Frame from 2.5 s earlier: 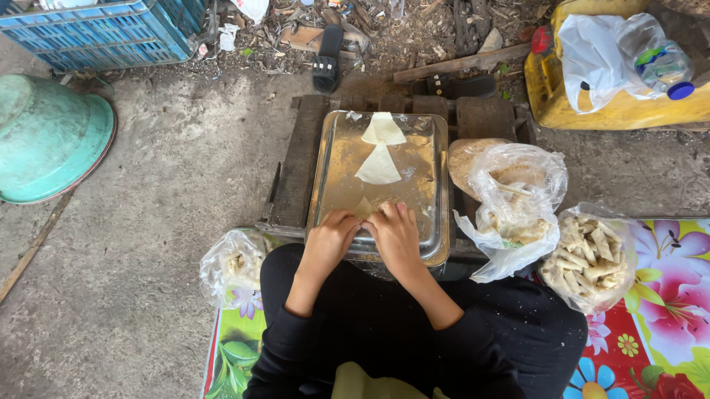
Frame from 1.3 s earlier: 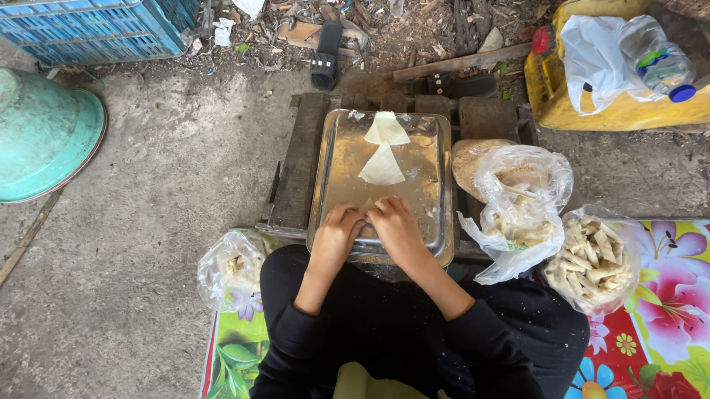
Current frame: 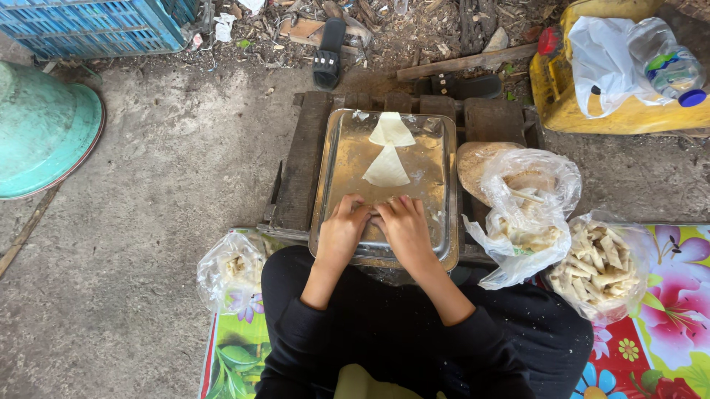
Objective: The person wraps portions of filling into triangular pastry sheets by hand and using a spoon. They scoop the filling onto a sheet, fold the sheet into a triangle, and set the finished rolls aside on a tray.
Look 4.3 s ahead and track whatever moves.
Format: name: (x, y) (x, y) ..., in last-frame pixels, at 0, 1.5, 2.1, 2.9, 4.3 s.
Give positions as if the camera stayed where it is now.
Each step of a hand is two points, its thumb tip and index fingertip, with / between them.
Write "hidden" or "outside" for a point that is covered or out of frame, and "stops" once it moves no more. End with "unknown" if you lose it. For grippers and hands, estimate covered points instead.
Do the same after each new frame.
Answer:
triangular pastry sheet: (372, 214) (303, 219) hidden hidden hidden
triangular pastry sheet: (386, 170) (386, 170) (386, 170) (389, 164) (376, 224)
white plastic spoon: (525, 197) hidden hidden (537, 191) (536, 199)
left hand: (367, 216)/(366, 212) (302, 230)/(296, 225) (305, 233)/(298, 219) (383, 173)/(379, 170) (363, 240)/(355, 230)
right hand: (375, 219)/(378, 210) (580, 226)/(581, 217) (531, 210)/(537, 196) (542, 199)/(554, 187) (571, 216)/(565, 213)

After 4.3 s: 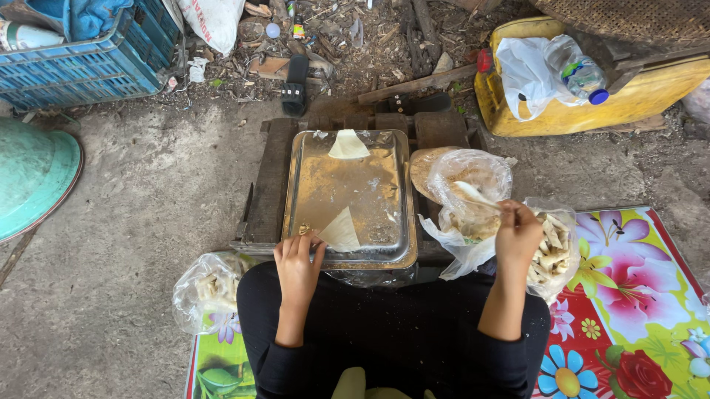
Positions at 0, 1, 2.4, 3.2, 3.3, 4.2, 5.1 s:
triangular pastry sheet: (339, 232) (345, 238) (344, 232) (338, 227) (340, 229) (338, 226) (341, 217)
left hand: (322, 244)/(313, 234) (328, 250)/(326, 232) (337, 252)/(333, 238) (331, 230)/(328, 223) (333, 228)/(332, 226) (334, 224)/(332, 223) (331, 221)/(337, 217)
right hand: (507, 207)/(502, 205) (371, 239)/(365, 230) (355, 249)/(350, 230) (342, 229)/(346, 226) (341, 232)/(343, 229) (341, 230)/(346, 228) (344, 220)/(347, 215)

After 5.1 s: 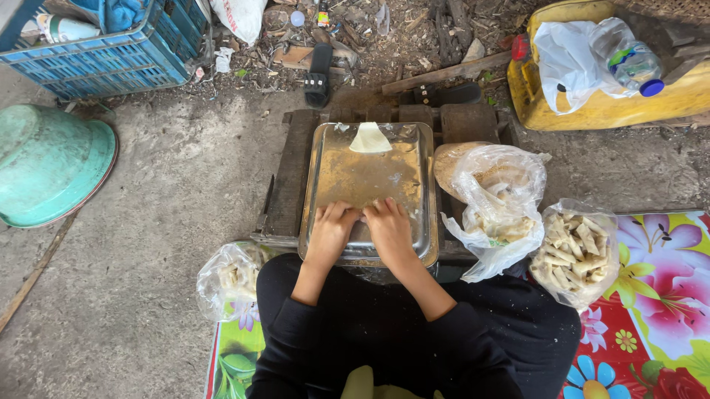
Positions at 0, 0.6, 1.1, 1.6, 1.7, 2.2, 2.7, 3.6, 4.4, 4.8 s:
triangular pastry sheet: (363, 216) (363, 215) (364, 215) (375, 208) (378, 206) (227, 268) hidden hidden hidden hidden
triangular pastry sheet: (369, 140) (369, 140) (369, 140) (369, 140) (369, 140) (369, 140) (369, 140) (382, 152) (400, 231) (406, 236)
white plastic spoon: hidden hidden hidden hidden hidden hidden hidden hidden (517, 200) (485, 211)
left hand: (352, 220)/(358, 216) (359, 218)/(360, 210) (358, 218)/(360, 209) (368, 215)/(370, 202) (370, 214)/(373, 199) (241, 270)/(225, 259) (252, 257)/(246, 250) (376, 168)/(375, 165) (393, 254)/(393, 244) (392, 257)/(389, 247)
right hand: (366, 220)/(369, 215) (366, 218)/(370, 212) (366, 218)/(370, 210) (417, 216)/(409, 202) (454, 210)/(450, 197) (535, 224)/(541, 207) (548, 223)/(551, 207) (509, 211)/(515, 205) (546, 216)/(541, 209) (519, 228)/(511, 220)

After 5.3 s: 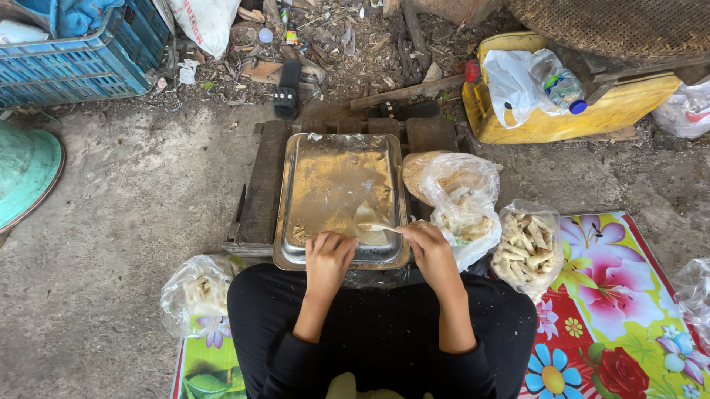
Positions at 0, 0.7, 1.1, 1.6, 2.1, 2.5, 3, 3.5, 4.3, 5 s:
white plastic spoon: (379, 227) (438, 208) (467, 199) (424, 207) (384, 219) (405, 206) hidden hidden hidden hidden
left hand: (355, 244)/(354, 240) (360, 244)/(358, 238) (360, 247)/(356, 240) (356, 243)/(350, 238) (357, 245)/(353, 240) (362, 246)/(360, 236) (365, 246)/(364, 230) (364, 248)/(363, 239) (358, 245)/(359, 235) (362, 227)/(360, 221)
right hand: (408, 237)/(400, 226) (460, 210)/(457, 201) (493, 212)/(487, 203) (455, 220)/(449, 211) (413, 228)/(404, 220) (433, 219)/(429, 213) (454, 220)/(454, 202) (389, 245)/(388, 237) (370, 241)/(373, 236) (371, 225)/(373, 222)

